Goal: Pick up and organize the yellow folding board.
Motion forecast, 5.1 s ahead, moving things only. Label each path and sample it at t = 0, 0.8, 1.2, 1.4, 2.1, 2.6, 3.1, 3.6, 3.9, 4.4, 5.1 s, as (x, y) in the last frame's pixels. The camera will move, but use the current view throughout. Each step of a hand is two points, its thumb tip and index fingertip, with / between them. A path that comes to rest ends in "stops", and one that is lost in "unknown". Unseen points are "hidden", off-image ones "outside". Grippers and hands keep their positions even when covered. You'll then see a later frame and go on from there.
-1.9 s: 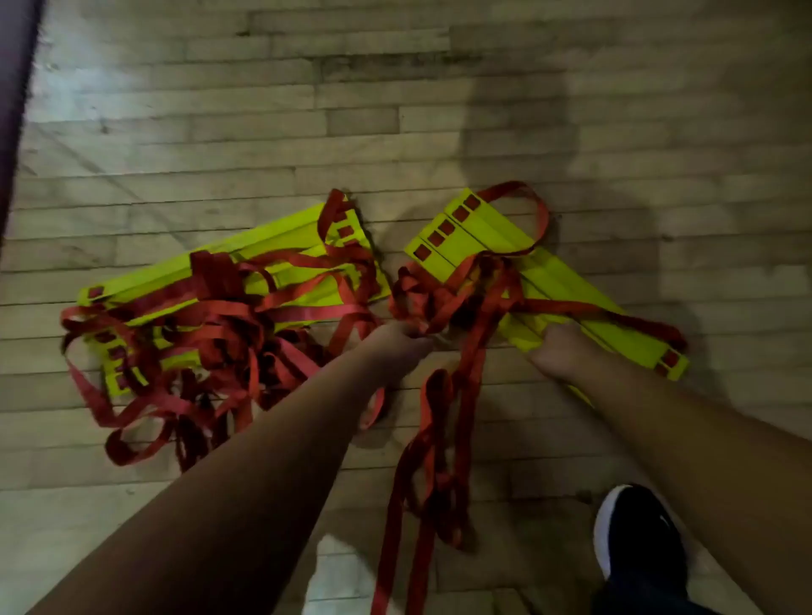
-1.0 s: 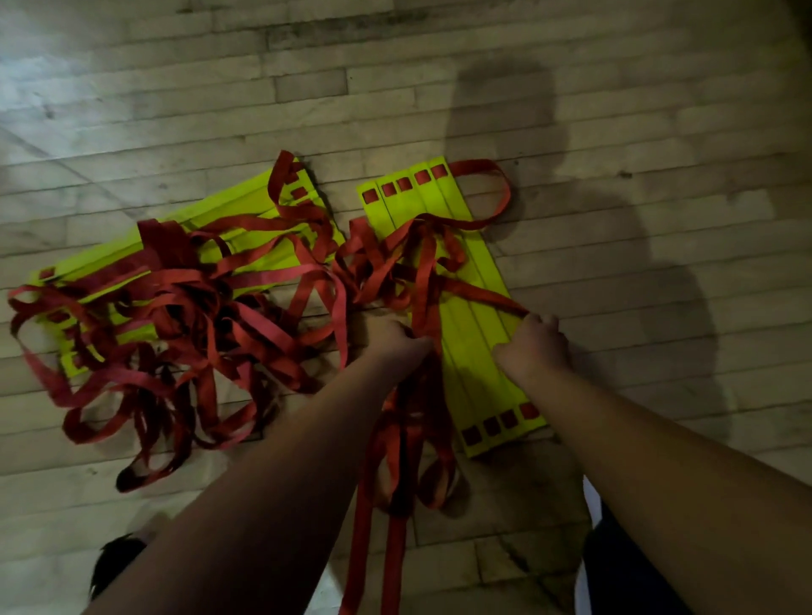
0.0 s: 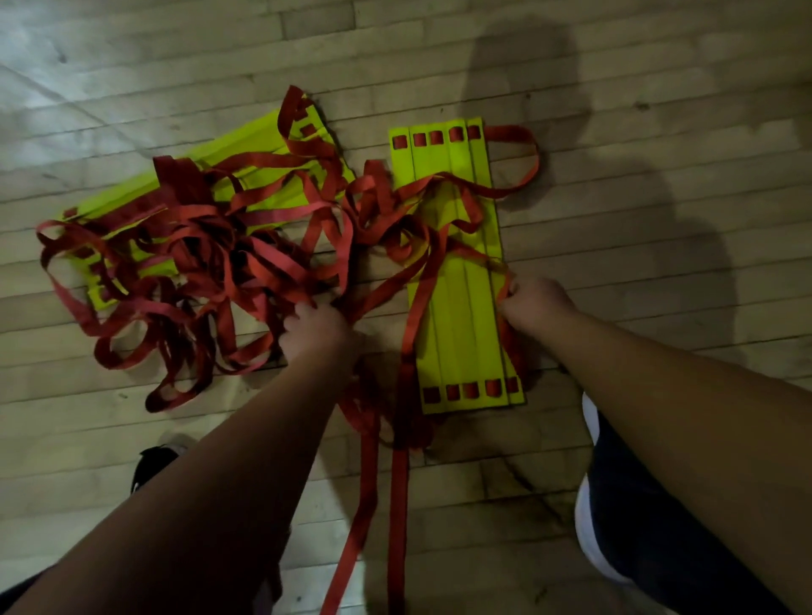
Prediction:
yellow folding slat board: (457, 269) (421, 241) (423, 235) (424, 237) (409, 259) (444, 230) (512, 243) hidden hidden outside (348, 256)
long red ribbon: (396, 285) (370, 308) (370, 287) (375, 286) (365, 302) (369, 303) outside outside outside outside outside
left hand: (357, 332)/(322, 315) (375, 338)/(380, 341) (422, 332)/(396, 310) (440, 328)/(407, 311) (423, 347)/(427, 307) (450, 360)/(455, 304) (454, 566)/(438, 493) unknown
right hand: (500, 303)/(504, 310) (456, 282)/(463, 291) (454, 296)/(443, 304) (448, 301)/(442, 301) (444, 255)/(436, 278) (423, 222)/(419, 236) (450, 269)/(471, 218) unknown

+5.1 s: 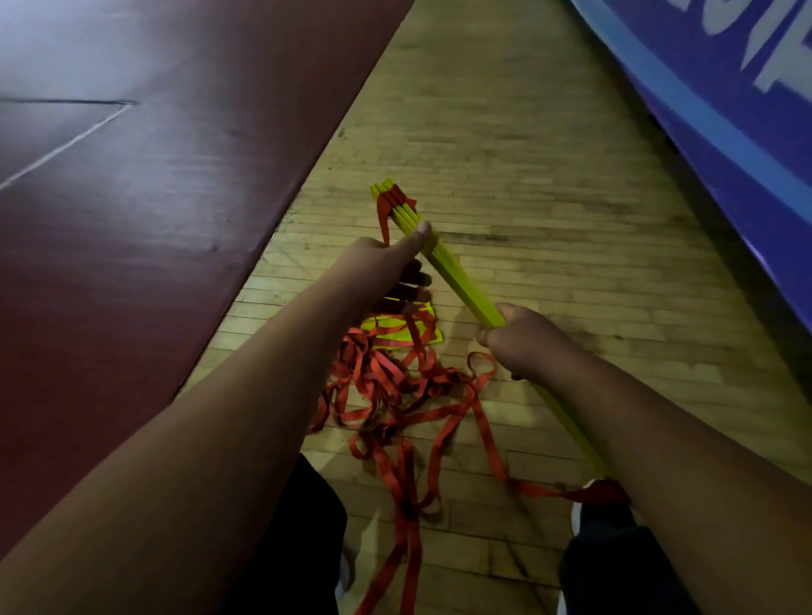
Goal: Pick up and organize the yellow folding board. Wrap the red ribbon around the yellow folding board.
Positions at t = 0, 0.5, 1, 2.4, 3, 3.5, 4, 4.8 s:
yellow folding slat board: (488, 320) (493, 325) (492, 331) (469, 313) (545, 320) (551, 329) (567, 319) (580, 310)
long red ribbon: (419, 406) (414, 395) (416, 398) (418, 392) (450, 414) (454, 420) (469, 401) (466, 382)
left hand: (426, 229)/(423, 269) (383, 213)/(370, 233) (373, 251)/(363, 264) (408, 198)/(412, 225) (486, 386)/(502, 386) (500, 393)/(496, 395) (482, 371)/(479, 385) (457, 317)/(448, 334)
right hand: (478, 328)/(481, 308) (469, 320)/(475, 320) (477, 334)/(490, 335) (446, 321)/(450, 342) (528, 268)/(531, 292) (540, 274)/(538, 290) (564, 240)/(543, 296) (562, 270)/(553, 279)

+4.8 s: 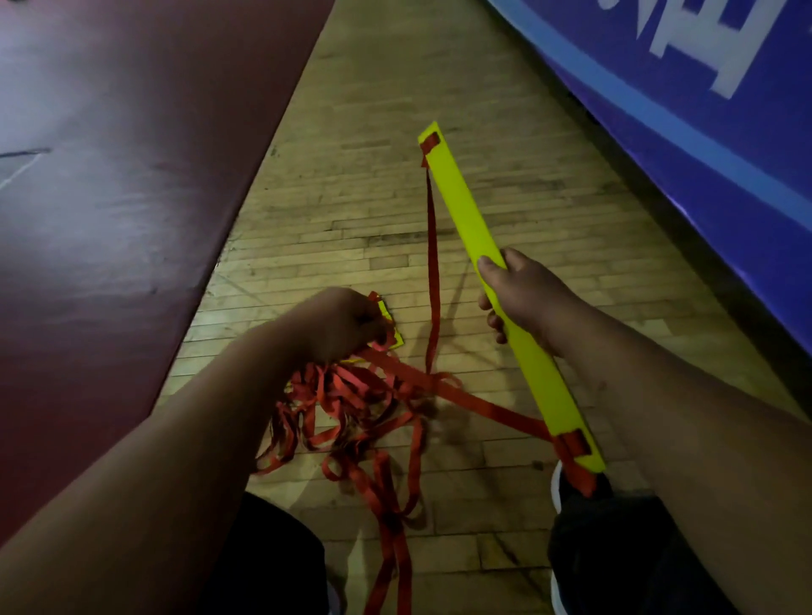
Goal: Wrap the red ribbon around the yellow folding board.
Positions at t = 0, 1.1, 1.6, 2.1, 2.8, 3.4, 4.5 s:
yellow folding slat board: (505, 294) (432, 285) (431, 300) (439, 331) (448, 361) (436, 338) (428, 352)
long red ribbon: (406, 387) (348, 371) (340, 371) (337, 376) (342, 389) (344, 388) (337, 385)
left hand: (387, 322)/(381, 341) (273, 190)/(294, 215) (273, 195)/(301, 235) (276, 209)/(287, 198) (284, 225)/(300, 231) (287, 221)/(301, 255) (275, 205)/(300, 236)
right hand: (480, 258)/(475, 268) (445, 315)/(456, 323) (435, 324)/(444, 310) (433, 366)/(424, 318) (417, 390)/(420, 368) (414, 354)/(419, 325) (408, 367)/(400, 386)

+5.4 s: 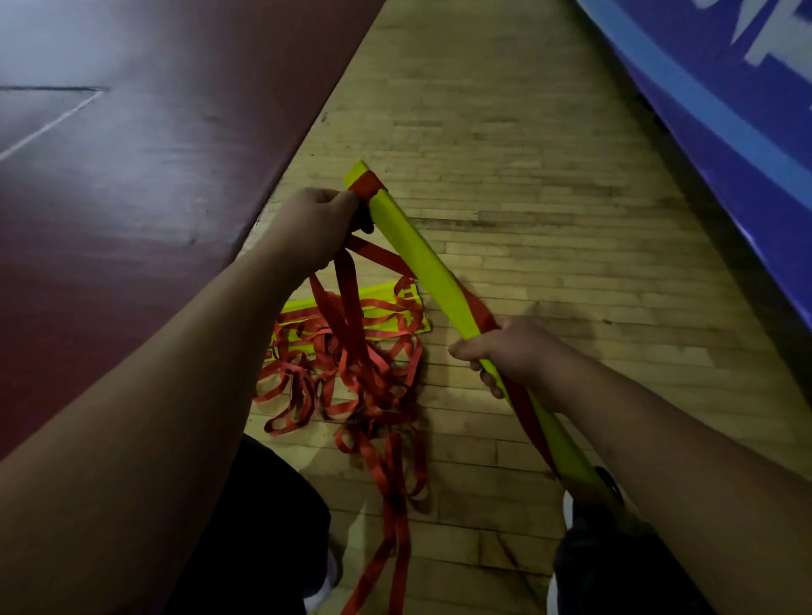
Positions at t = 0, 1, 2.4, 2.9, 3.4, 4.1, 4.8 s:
yellow folding slat board: (472, 330) (462, 347) (446, 336) (455, 337) (454, 335) (451, 336) (456, 271)
long red ribbon: (368, 361) (360, 366) (359, 372) (361, 362) (360, 368) (356, 377) (322, 346)
left hand: (352, 191)/(367, 229) (349, 183)/(354, 229) (373, 188)/(368, 236) (354, 188)/(365, 225) (360, 210)/(356, 250) (376, 199)/(364, 257) (342, 58)/(321, 123)
right hand: (452, 352)/(460, 354) (442, 347)/(414, 360) (413, 328)/(427, 360) (434, 324)/(402, 357) (421, 333)/(419, 348) (415, 334)/(427, 352) (424, 259)/(401, 315)

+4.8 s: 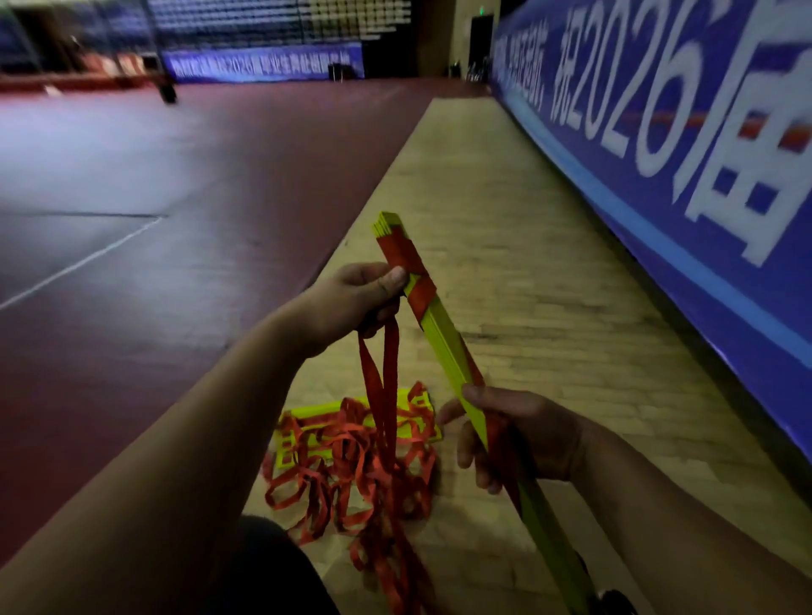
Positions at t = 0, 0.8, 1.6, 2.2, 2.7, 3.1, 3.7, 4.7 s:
yellow folding slat board: (477, 399) outside (525, 375) (475, 460) (462, 450) (461, 458) (469, 454) (478, 445)
long red ribbon: (384, 450) (394, 274) (414, 500) (409, 507) (388, 505) (386, 511) (395, 508) (407, 499)
left hand: (406, 272)/(390, 304) outside (473, 209)/(449, 260) (411, 340)/(413, 370) (402, 347)/(412, 367) (408, 355)/(402, 389) (426, 349)/(414, 382) (421, 346)/(420, 369)
right hand: (456, 392)/(440, 429) outside (485, 353)/(491, 374) (447, 438)/(425, 478) (427, 438)/(424, 462) (421, 443)/(432, 466) (435, 432)/(435, 456) (443, 445)/(446, 448)

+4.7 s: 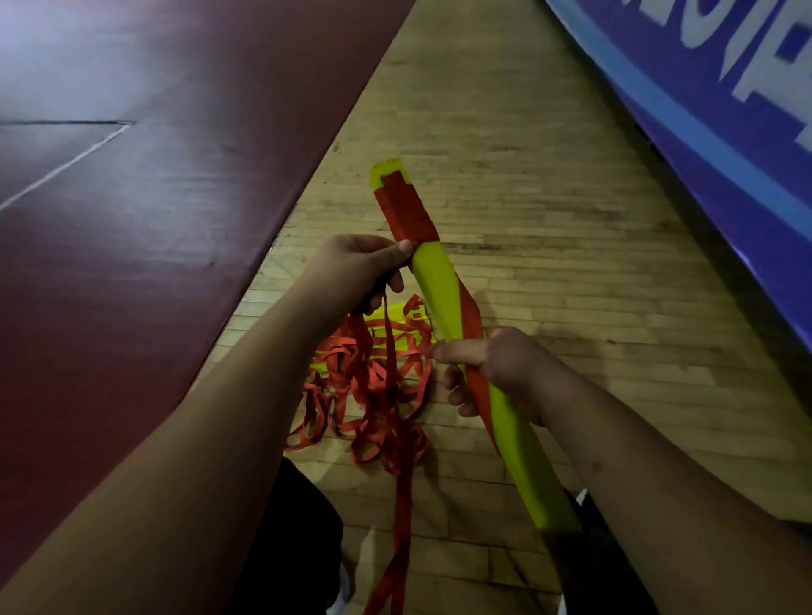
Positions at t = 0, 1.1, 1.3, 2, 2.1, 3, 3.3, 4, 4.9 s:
yellow folding slat board: (472, 355) (446, 351) (454, 350) (469, 352) (467, 352) (455, 349) (461, 346) (463, 346) (468, 348)
long red ribbon: (391, 412) (397, 396) (400, 403) (394, 402) (393, 402) (397, 399) (394, 397) (398, 402) (390, 404)
left hand: (405, 243)/(405, 272) (384, 200)/(388, 248) (383, 202)/(392, 249) (387, 232)/(390, 268) (392, 227)/(390, 272) (390, 221)/(395, 262) (391, 228)/(389, 269) (394, 238)/(397, 278) (392, 250)/(390, 286)
right hand: (432, 355)/(436, 359) (436, 331)/(385, 398) (440, 341)/(398, 364) (432, 351)/(432, 361) (434, 351)/(437, 359) (443, 338)/(406, 372) (434, 343)/(416, 369) (433, 345)/(430, 361) (440, 347)/(446, 361)

